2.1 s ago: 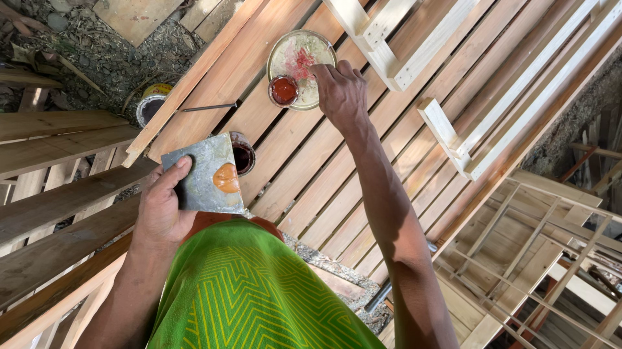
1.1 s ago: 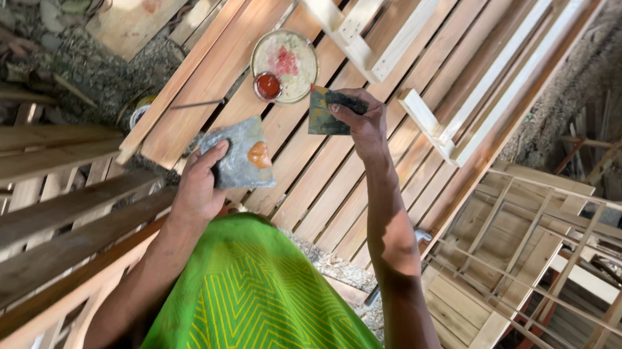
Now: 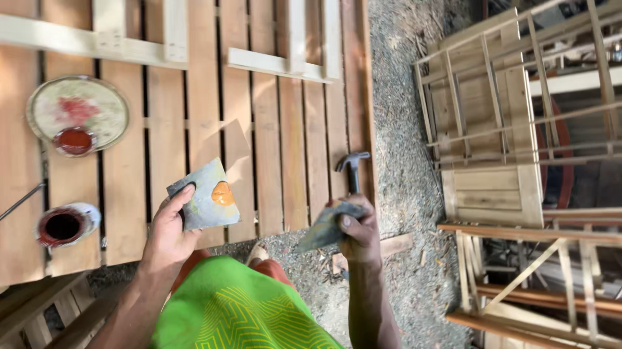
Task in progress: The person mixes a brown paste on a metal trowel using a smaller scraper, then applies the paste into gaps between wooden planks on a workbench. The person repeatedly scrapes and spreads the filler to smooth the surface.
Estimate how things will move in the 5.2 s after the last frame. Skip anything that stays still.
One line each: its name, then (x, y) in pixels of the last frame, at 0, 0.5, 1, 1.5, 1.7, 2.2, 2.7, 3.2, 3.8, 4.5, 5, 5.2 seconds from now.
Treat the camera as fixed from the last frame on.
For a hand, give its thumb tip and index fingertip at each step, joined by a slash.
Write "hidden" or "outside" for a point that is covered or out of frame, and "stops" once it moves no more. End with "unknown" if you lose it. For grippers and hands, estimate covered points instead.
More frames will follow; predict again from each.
wide metal trowel blade with brown paste: (206, 197) (357, 247) (425, 237) (434, 178) (427, 155) (444, 108) (448, 63) (443, 55) (451, 53) (463, 56) (455, 52) (459, 52)
smaller dark metal scraper: (328, 228) (457, 296) (481, 266) (490, 194) (487, 163) (494, 100) (481, 50) (472, 40) (473, 39) (491, 37) (487, 41) (484, 41)
left hand: (194, 201)/(193, 183) (351, 241)/(352, 236) (424, 232)/(423, 230) (430, 172)/(427, 168) (425, 151)/(421, 147) (442, 106)/(438, 102) (446, 62)/(444, 66) (443, 54)/(443, 57) (451, 53)/(449, 52) (462, 56)/(462, 64) (455, 52)/(453, 61) (460, 53)/(456, 56)
right hand: (344, 219)/(344, 208) (470, 302)/(469, 288) (478, 268)/(482, 262) (498, 194)/(498, 188) (494, 162)/(494, 156) (492, 103)/(497, 101) (478, 58)/(478, 56) (470, 49)/(469, 50) (475, 45)/(473, 47) (489, 42)/(490, 45) (490, 47)/(487, 49) (487, 46)/(484, 48)

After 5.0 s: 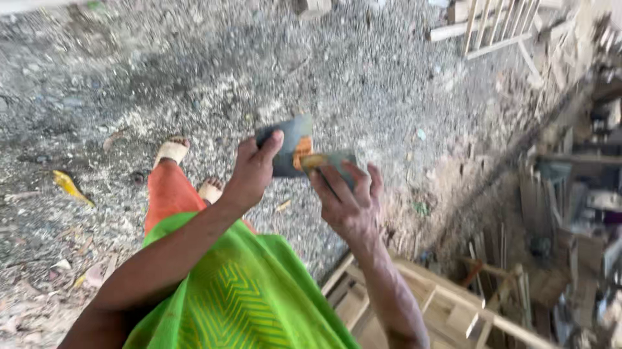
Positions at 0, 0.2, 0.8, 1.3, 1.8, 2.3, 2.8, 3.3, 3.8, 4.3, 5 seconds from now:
wide metal trowel blade with brown paste: (287, 147) (286, 149) (279, 151) (279, 168) (295, 172) (292, 167) (328, 207) (323, 195) (323, 185) (326, 178) (308, 175)
smaller dark metal scraper: (330, 167) (329, 164) (316, 167) (329, 186) (325, 183) (343, 212) (361, 206) (350, 211) (375, 209) (371, 189) (367, 206)
left hand: (279, 140)/(275, 164) (279, 143)/(281, 154) (274, 146)/(275, 162) (271, 150)/(278, 151) (286, 157)/(295, 156) (277, 175)/(276, 168) (320, 217)/(326, 202) (311, 179)/(317, 179) (316, 175)/(320, 182) (318, 173)/(321, 186) (296, 169)/(308, 168)
right hand: (331, 190)/(318, 183) (329, 185)/(317, 178) (316, 192)/(303, 185) (315, 186)/(309, 183) (319, 208)/(326, 194) (354, 215)/(361, 199) (371, 207)/(377, 194) (340, 219)/(353, 209) (359, 219)/(359, 216) (362, 209)/(357, 203) (378, 211)/(379, 197)

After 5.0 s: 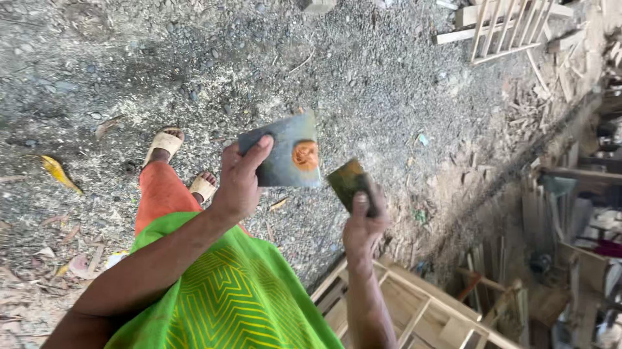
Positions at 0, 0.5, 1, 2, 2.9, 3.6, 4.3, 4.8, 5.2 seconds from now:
wide metal trowel blade with brown paste: (283, 151) (300, 180) (297, 172) (325, 163) (298, 173) (312, 157) (316, 145) (325, 142) (308, 142)
smaller dark metal scraper: (352, 186) (337, 181) (322, 194) (338, 199) (344, 198) (386, 183) (383, 161) (359, 150) (342, 162)
left hand: (268, 144)/(283, 144) (297, 188)/(304, 175) (290, 157)/(298, 162) (311, 149)/(323, 146) (290, 159)/(296, 161) (305, 148)/(305, 155) (311, 135)/(320, 137) (319, 136)/(323, 148) (294, 124)/(305, 125)
right hand: (364, 191)/(365, 176) (347, 182)/(352, 173) (312, 215)/(324, 206) (324, 206)/(322, 188) (335, 217)/(354, 215) (363, 192)/(367, 194) (366, 184)/(368, 179) (352, 170)/(351, 161) (340, 185)/(344, 163)

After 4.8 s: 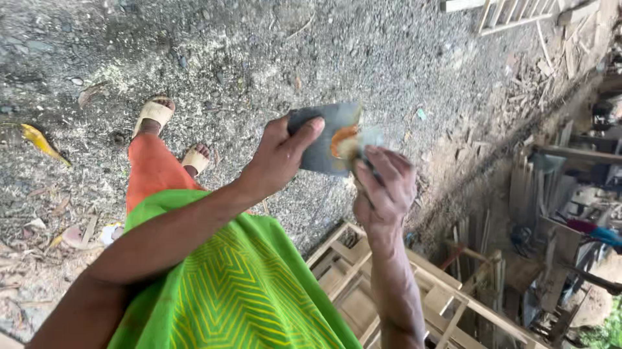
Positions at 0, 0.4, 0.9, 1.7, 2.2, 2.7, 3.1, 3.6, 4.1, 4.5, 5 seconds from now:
wide metal trowel blade with brown paste: (326, 137) (307, 134) (282, 128) (268, 152) (276, 132) (308, 188) (303, 157) (293, 149) (201, 17) outside outside
smaller dark metal scraper: (363, 151) (341, 160) (338, 178) (334, 167) (314, 190) (370, 184) (327, 190) (345, 176) (272, 97) outside outside
left hand: (320, 130)/(322, 143) (294, 114)/(305, 115) (271, 117)/(283, 113) (261, 144)/(269, 148) (268, 134)/(268, 132) (302, 190)/(306, 179) (295, 144)/(301, 146) (283, 131)/(285, 128) outside outside outside
right hand: (353, 172)/(353, 162) (336, 183)/(343, 161) (361, 177)/(350, 164) (342, 181)/(341, 180) (323, 195)/(330, 182) (375, 194)/(380, 186) (316, 207)/(325, 205) (347, 193)/(362, 184) (265, 94)/(265, 73) outside outside

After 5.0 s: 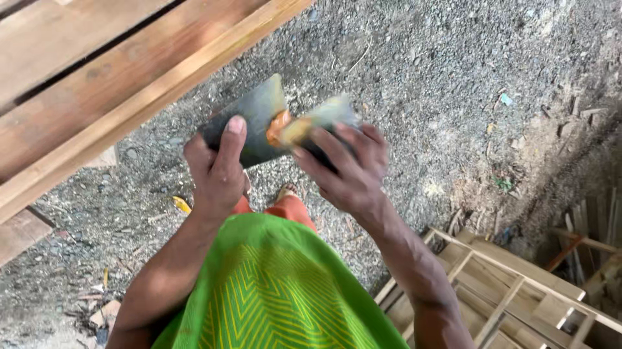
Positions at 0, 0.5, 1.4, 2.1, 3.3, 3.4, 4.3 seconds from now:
wide metal trowel blade with brown paste: (249, 123) (263, 111) (242, 105) (319, 172) (236, 97) (230, 94) (123, 46)
smaller dark metal scraper: (322, 130) (340, 127) (338, 157) (404, 211) (310, 110) (295, 103) (275, 22)
left hand: (237, 113)/(244, 136) (250, 105)/(267, 107) (221, 111)/(237, 120) (304, 161)/(314, 156) (222, 92)/(227, 96) (217, 93)/(221, 105) (119, 42)/(117, 58)
right hand: (306, 156)/(298, 152) (320, 150)/(312, 136) (349, 166)/(360, 144) (394, 228)/(420, 234) (298, 135)/(297, 129) (281, 130)/(279, 123) (258, 43)/(259, 38)

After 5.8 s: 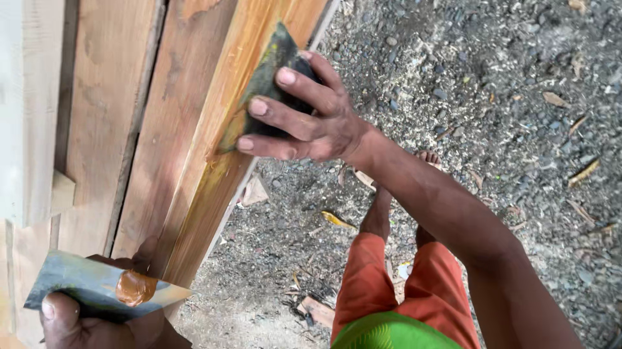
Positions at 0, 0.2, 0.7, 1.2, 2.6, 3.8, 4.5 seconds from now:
wide metal trowel blade with brown paste: (99, 288) (95, 290) (95, 296) (99, 279) (83, 267) (55, 339) (283, 218)
smaller dark metal scraper: (269, 95) (282, 93) (290, 50) (249, 169) (408, 279) (238, 272) outside
left hand: (55, 311)/(105, 284) (44, 302)/(89, 263) (41, 282)/(101, 259) (40, 294)/(80, 262) (21, 296)/(41, 258) outside/(19, 324) (229, 216)/(255, 188)
right hand: (261, 121)/(237, 159) (272, 122)/(247, 141) (288, 95)/(265, 116) (240, 190)/(235, 172) (421, 283)/(396, 260) (288, 300)/(215, 288) outside

